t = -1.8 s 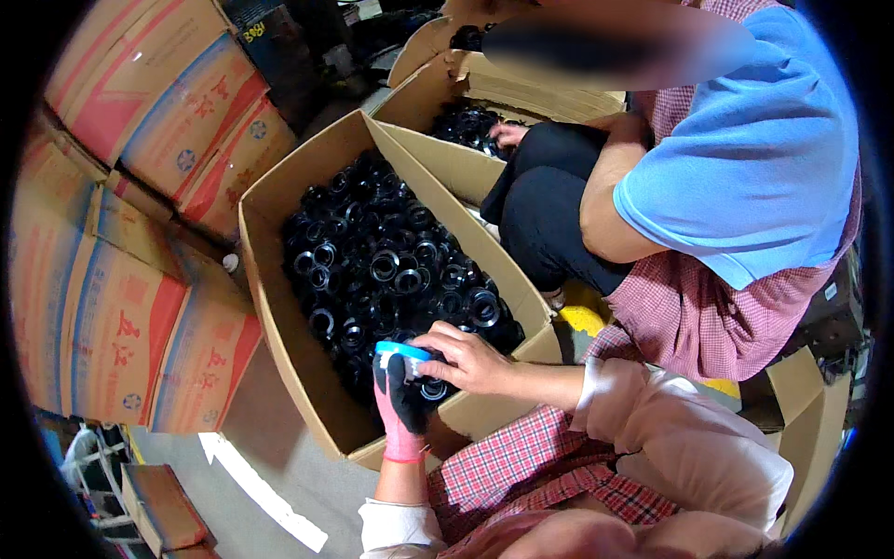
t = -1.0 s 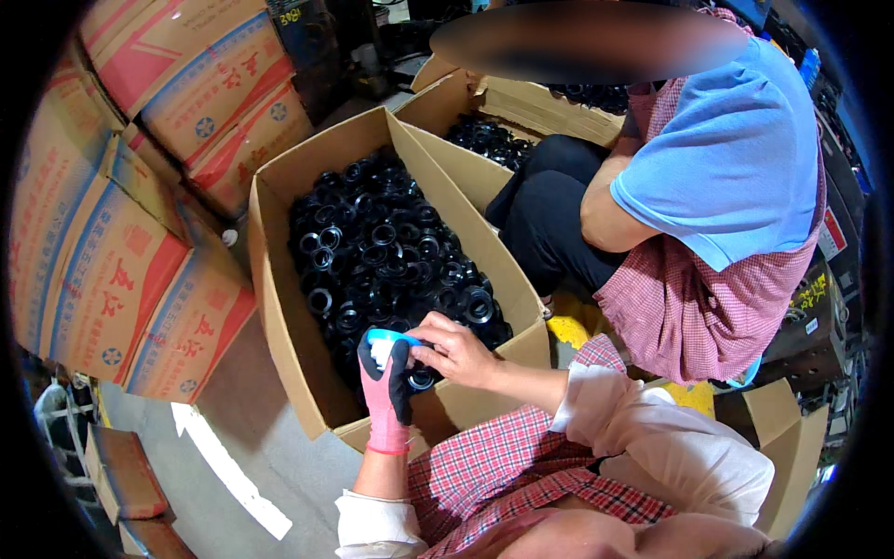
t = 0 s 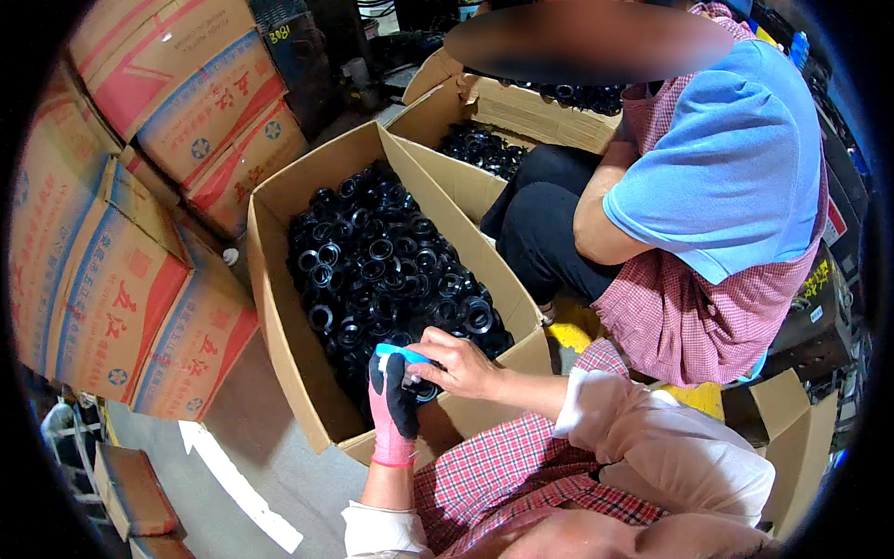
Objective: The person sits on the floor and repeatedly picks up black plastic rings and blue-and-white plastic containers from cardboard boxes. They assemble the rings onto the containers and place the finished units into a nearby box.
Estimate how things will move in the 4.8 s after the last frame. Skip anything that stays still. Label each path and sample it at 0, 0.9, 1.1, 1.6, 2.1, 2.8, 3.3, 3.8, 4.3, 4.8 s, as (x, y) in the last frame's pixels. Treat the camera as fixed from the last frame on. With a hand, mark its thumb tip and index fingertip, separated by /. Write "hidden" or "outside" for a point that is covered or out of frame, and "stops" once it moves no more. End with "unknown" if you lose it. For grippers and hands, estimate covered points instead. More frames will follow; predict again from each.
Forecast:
blue-and-white plastic lid: (401, 362) (405, 357) (403, 361) (400, 359) (399, 361) (392, 364) (329, 360) stops
left hand: (391, 359)/(402, 353) (405, 363)/(383, 345) (405, 362)/(385, 346) (401, 361)/(396, 351) (403, 362)/(385, 349) (369, 361)/(390, 354) (302, 359)/(320, 346) (298, 362)/(318, 349) (298, 361)/(319, 349) (304, 362)/(326, 352)
right hand: (412, 370)/(406, 354) (418, 358)/(414, 351) (417, 361)/(413, 353) (416, 363)/(410, 348) (416, 367)/(409, 351) (411, 368)/(406, 350) (439, 305)/(431, 302) (437, 308)/(432, 303) (440, 304)/(443, 294) (440, 309)/(442, 299)

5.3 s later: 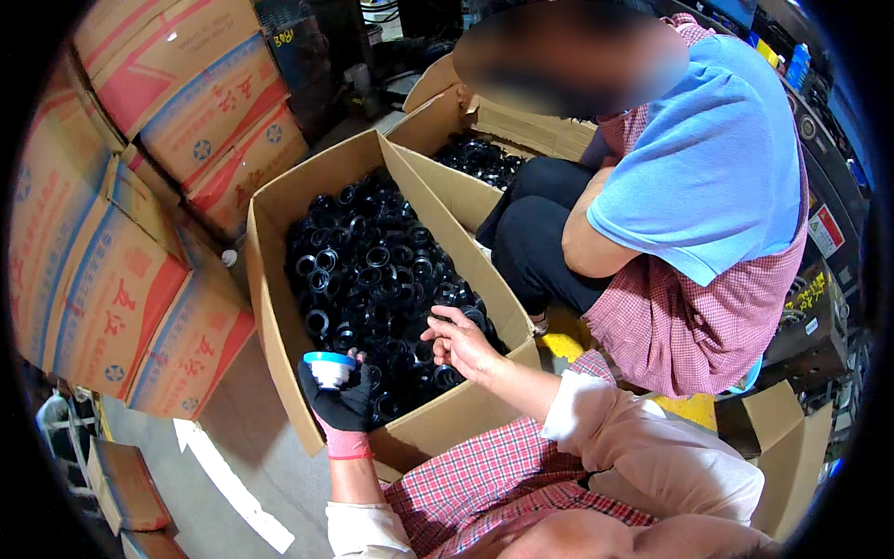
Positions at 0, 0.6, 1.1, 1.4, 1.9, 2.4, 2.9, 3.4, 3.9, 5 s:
blue-and-white plastic lid: (330, 368) (385, 367) (385, 363) (390, 359) (392, 363) stops
left hand: (301, 363)/(329, 352) (374, 358)/(383, 355) (392, 364)/(374, 346) (396, 363)/(378, 347) (394, 364)/(382, 350) (396, 363)/(384, 350) (395, 363)/(385, 352) (382, 360)/(388, 354) (389, 365)/(385, 351) (397, 368)/(389, 352)
right hand: (432, 320)/(431, 310) (405, 366)/(399, 356) (403, 372)/(395, 359) (408, 362)/(398, 349) (408, 366)/(396, 351) (409, 364)/(397, 349) (407, 365)/(395, 349) (403, 372)/(392, 344) (400, 373)/(394, 351) (402, 372)/(393, 353)

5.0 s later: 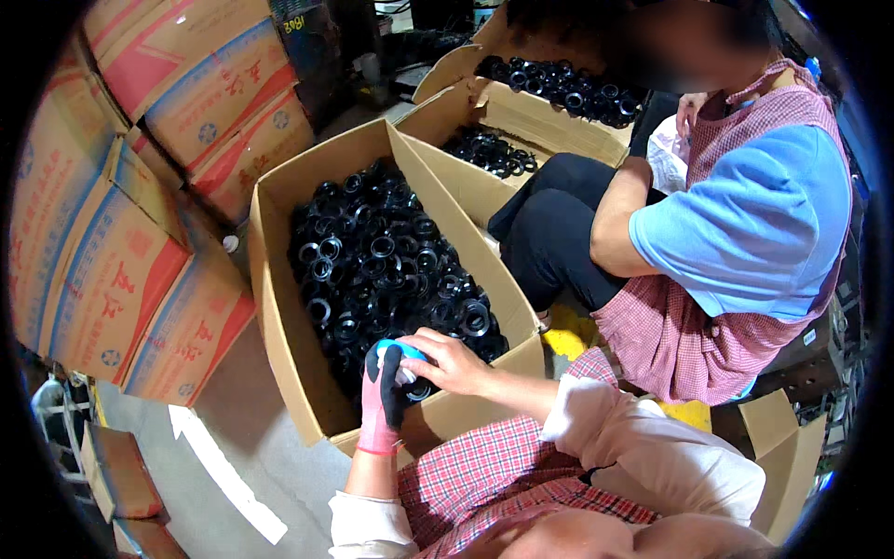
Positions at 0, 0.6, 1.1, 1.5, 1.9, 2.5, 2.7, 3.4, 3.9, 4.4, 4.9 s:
blue-and-white plastic lid: (401, 358) (402, 358) (303, 356) (230, 375) stops
left hand: (401, 360)/(393, 344) (385, 354)/(394, 345) (276, 351)/(303, 335) (206, 380)/(223, 347) (206, 382)/(215, 350) (200, 386)/(210, 350) (202, 388)/(216, 347) (209, 390)/(214, 354) (204, 392)/(210, 353) (204, 390)/(215, 349) (218, 383)/(215, 358)
right hand: (406, 364)/(397, 344) (403, 381)/(397, 346) (405, 371)/(400, 330) (410, 368)/(403, 332) (412, 368)/(404, 332) (413, 370)/(404, 336) (411, 372)/(402, 337) (413, 376)/(404, 342) stops

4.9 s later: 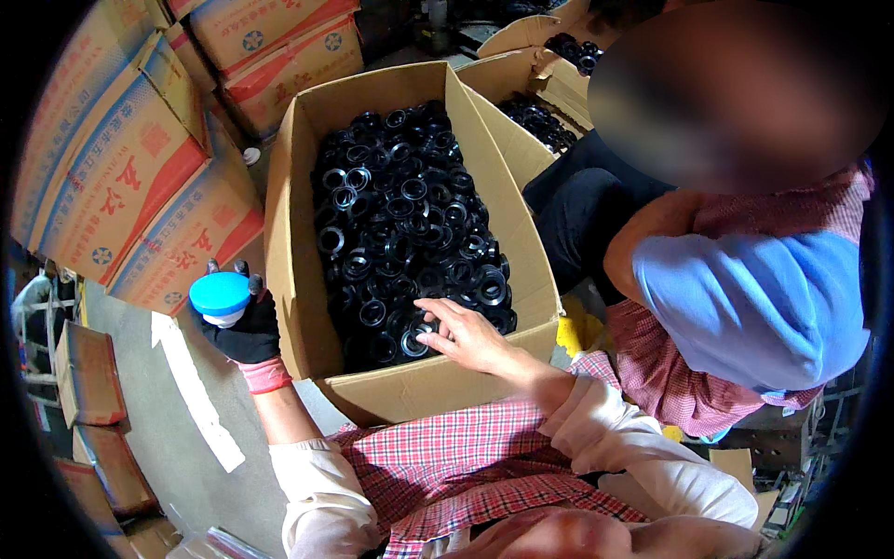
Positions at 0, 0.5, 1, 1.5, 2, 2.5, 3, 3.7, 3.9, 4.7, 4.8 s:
blue-and-white plastic lid: (221, 298) (225, 292) (248, 285) (404, 303) (390, 296) (414, 306) (399, 299) (298, 281) (299, 281) (272, 283) (261, 282)
left hand: (208, 298)/(212, 270) (217, 291)/(216, 266) (218, 284)/(239, 249) (407, 313)/(395, 279) (391, 305)/(384, 279) (411, 314)/(400, 279) (391, 296)/(386, 271) (267, 271)/(293, 255) (266, 272)/(288, 255) (241, 277)/(263, 256) (232, 278)/(251, 254)

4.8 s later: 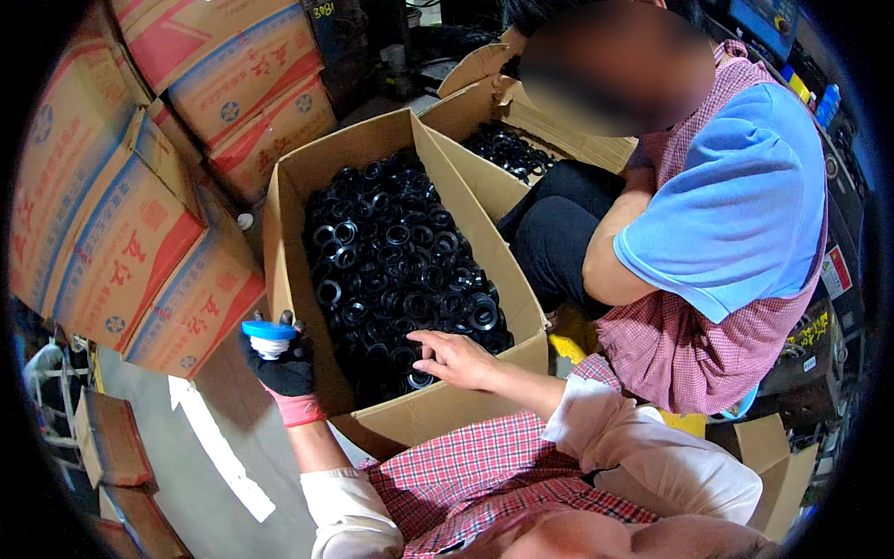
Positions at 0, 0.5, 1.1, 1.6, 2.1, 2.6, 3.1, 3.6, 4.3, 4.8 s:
blue-and-white plastic lid: (268, 337) (263, 340) (262, 339) (262, 343) (287, 364) (229, 528) hidden hidden hidden hidden
left hand: (241, 336)/(256, 314) (234, 341)/(248, 316) (233, 344)/(247, 315) (234, 348)/(248, 319) (318, 367)/(291, 346) (212, 540)/(216, 527) unknown
right hand: (417, 365)/(410, 334) (420, 368)/(412, 340) (420, 369)/(413, 342) (418, 374)/(411, 346) (423, 383)/(414, 360) (394, 374)/(383, 358) (385, 379)/(374, 364) (379, 379)/(368, 365) (390, 340)/(380, 311) (387, 324)/(380, 311)

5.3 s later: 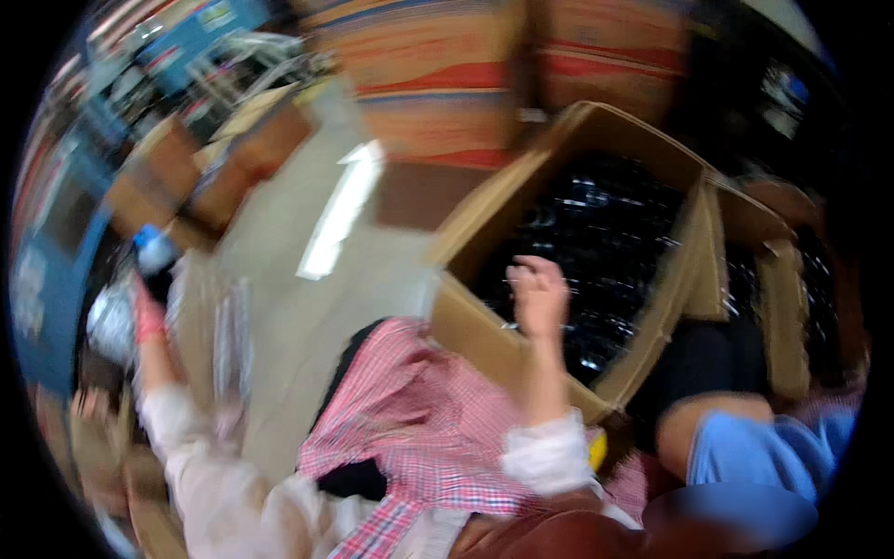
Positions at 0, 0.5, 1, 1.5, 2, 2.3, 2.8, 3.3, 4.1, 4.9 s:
blue-and-white plastic lid: (152, 247) (115, 333) (163, 313) (239, 284) (347, 249) (497, 278) (512, 279) (517, 285) stops
left hand: (154, 272)/(154, 247) (95, 337)/(105, 324) (173, 246)/(174, 244) (218, 226)/(219, 220) (341, 222)/(354, 204) (489, 264)/(497, 252) (501, 287)/(505, 260) (507, 296)/(509, 268) (507, 300)/(510, 265) (517, 301)/(516, 264)
right hand: (516, 269)/(523, 260) (523, 275)/(524, 265) (502, 266)/(507, 259) (499, 273)/(505, 268) (496, 274)/(502, 265) (483, 304)/(509, 271) (494, 300)/(521, 275) (510, 296)/(530, 278) (533, 288)/(530, 289) (535, 289)/(536, 286)

